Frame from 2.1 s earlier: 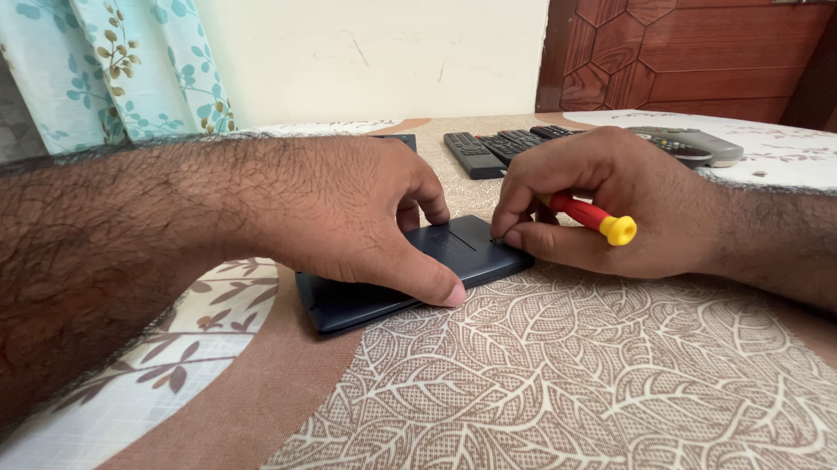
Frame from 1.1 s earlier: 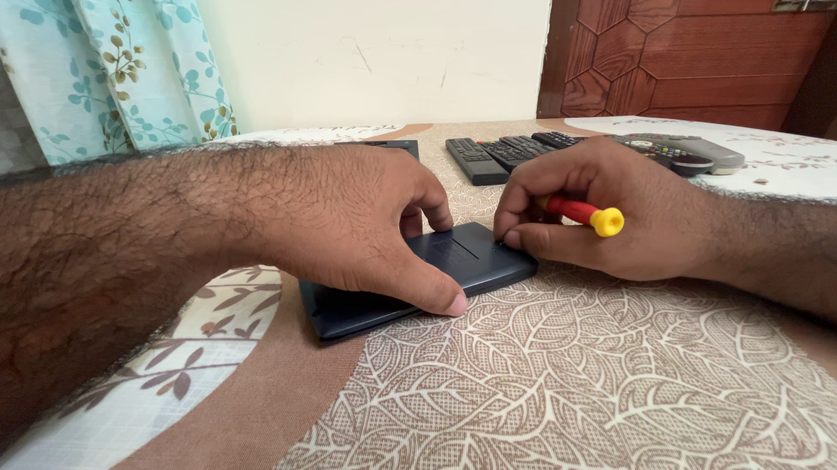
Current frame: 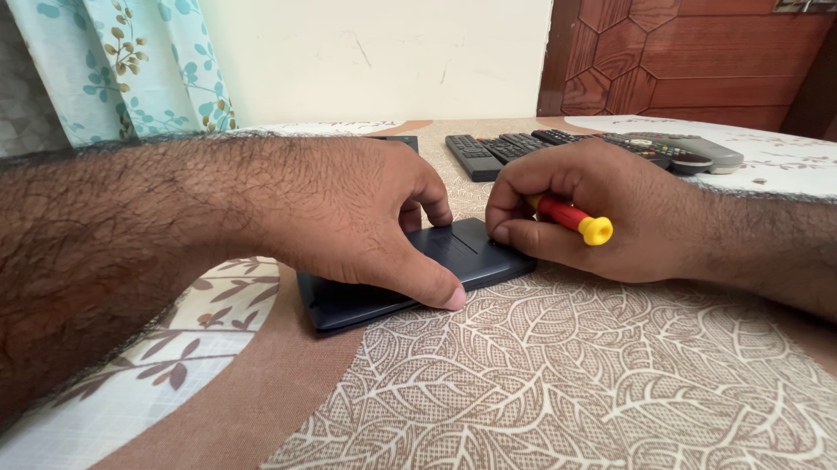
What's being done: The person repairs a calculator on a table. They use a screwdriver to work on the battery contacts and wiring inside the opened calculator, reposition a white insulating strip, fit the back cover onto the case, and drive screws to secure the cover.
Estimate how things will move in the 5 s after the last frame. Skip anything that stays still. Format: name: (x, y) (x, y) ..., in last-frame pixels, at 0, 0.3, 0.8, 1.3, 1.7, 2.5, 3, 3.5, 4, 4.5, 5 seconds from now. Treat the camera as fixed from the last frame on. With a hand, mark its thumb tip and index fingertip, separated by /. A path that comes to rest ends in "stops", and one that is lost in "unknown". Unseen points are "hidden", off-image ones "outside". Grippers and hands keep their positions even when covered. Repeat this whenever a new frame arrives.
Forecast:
red and yellow screwdriver: (562, 213) (573, 212) (573, 164) (555, 129) (518, 144) (513, 157) stops
left hand: (453, 297)/(411, 229) (456, 298)/(413, 233) (454, 298)/(412, 234) (436, 309)/(427, 236) (456, 315)/(424, 247) (460, 316)/(426, 254) (457, 293)/(427, 222) (529, 131)/(511, 145) (523, 118)/(528, 143) (521, 116)/(534, 146) (528, 134)/(525, 158)
right hand: (511, 244)/(505, 234) (519, 245)/(506, 244) (522, 189)/(502, 186) (531, 132)/(501, 129) (505, 170)/(484, 151) (500, 198)/(473, 163) (495, 206)/(481, 199) (499, 209)/(492, 203) (514, 180)/(491, 200) (525, 172)/(502, 193) (518, 178)/(491, 181)

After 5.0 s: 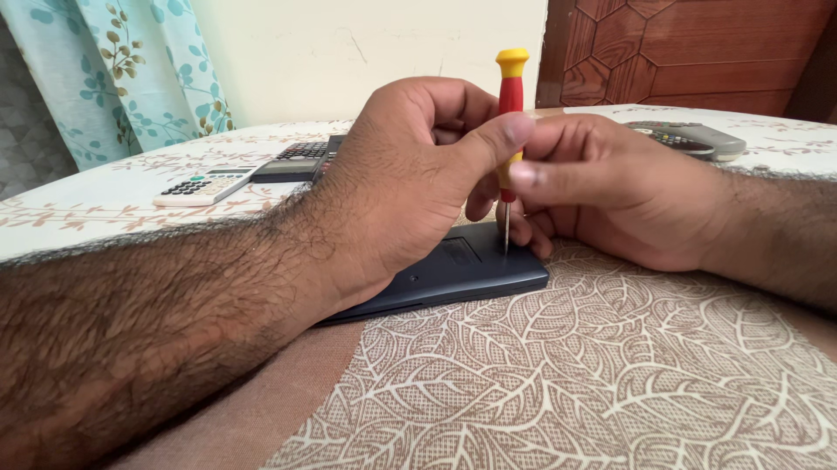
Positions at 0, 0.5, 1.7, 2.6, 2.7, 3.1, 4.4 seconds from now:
red and yellow screwdriver: (509, 153) (513, 149) (530, 121) (552, 186) (547, 189) (536, 192) (550, 198)
dark navy calculator: (421, 274) (421, 274) (421, 274) (384, 256) (382, 255) (388, 256) (520, 281)
tiny screw: (506, 256) (506, 254) (465, 237) stops
left hand: (520, 125)/(518, 150) (528, 129)/(515, 153) (501, 215)/(442, 182) (433, 285)/(387, 218) (416, 293)/(369, 213) (403, 290)/(357, 240) (508, 322)/(457, 179)
right hand: (512, 170)/(485, 175) (509, 178)/(489, 181) (522, 145)/(503, 156) (501, 234)/(489, 207) (502, 230)/(489, 208) (498, 224)/(480, 197) (499, 232)/(494, 214)

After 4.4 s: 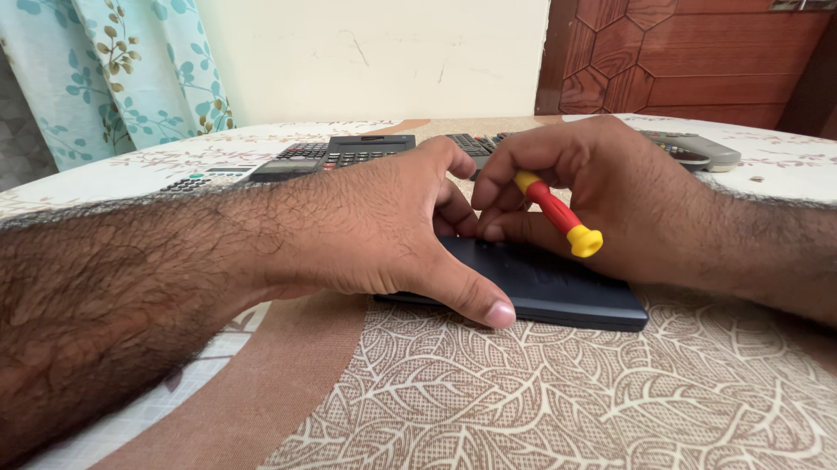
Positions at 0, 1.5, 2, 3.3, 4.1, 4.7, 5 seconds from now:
red and yellow screwdriver: (545, 201) (545, 100) (509, 148) (513, 153) (508, 154) stops
dark navy calculator: (515, 281) (536, 285) stops
tiny screw: (479, 239) (503, 248) stops
left hand: (503, 320)/(456, 182) (531, 319)/(473, 169) (458, 146)/(472, 135) (547, 114)/(517, 124) (531, 128)/(512, 145) (522, 115)/(521, 140) (538, 126)/(506, 137)
right hand: (496, 233)/(492, 215) (521, 114)/(509, 168) (493, 171)/(498, 225) (517, 177)/(512, 199) (502, 181)/(500, 197) (510, 175)/(506, 199) (500, 182)/(502, 200)

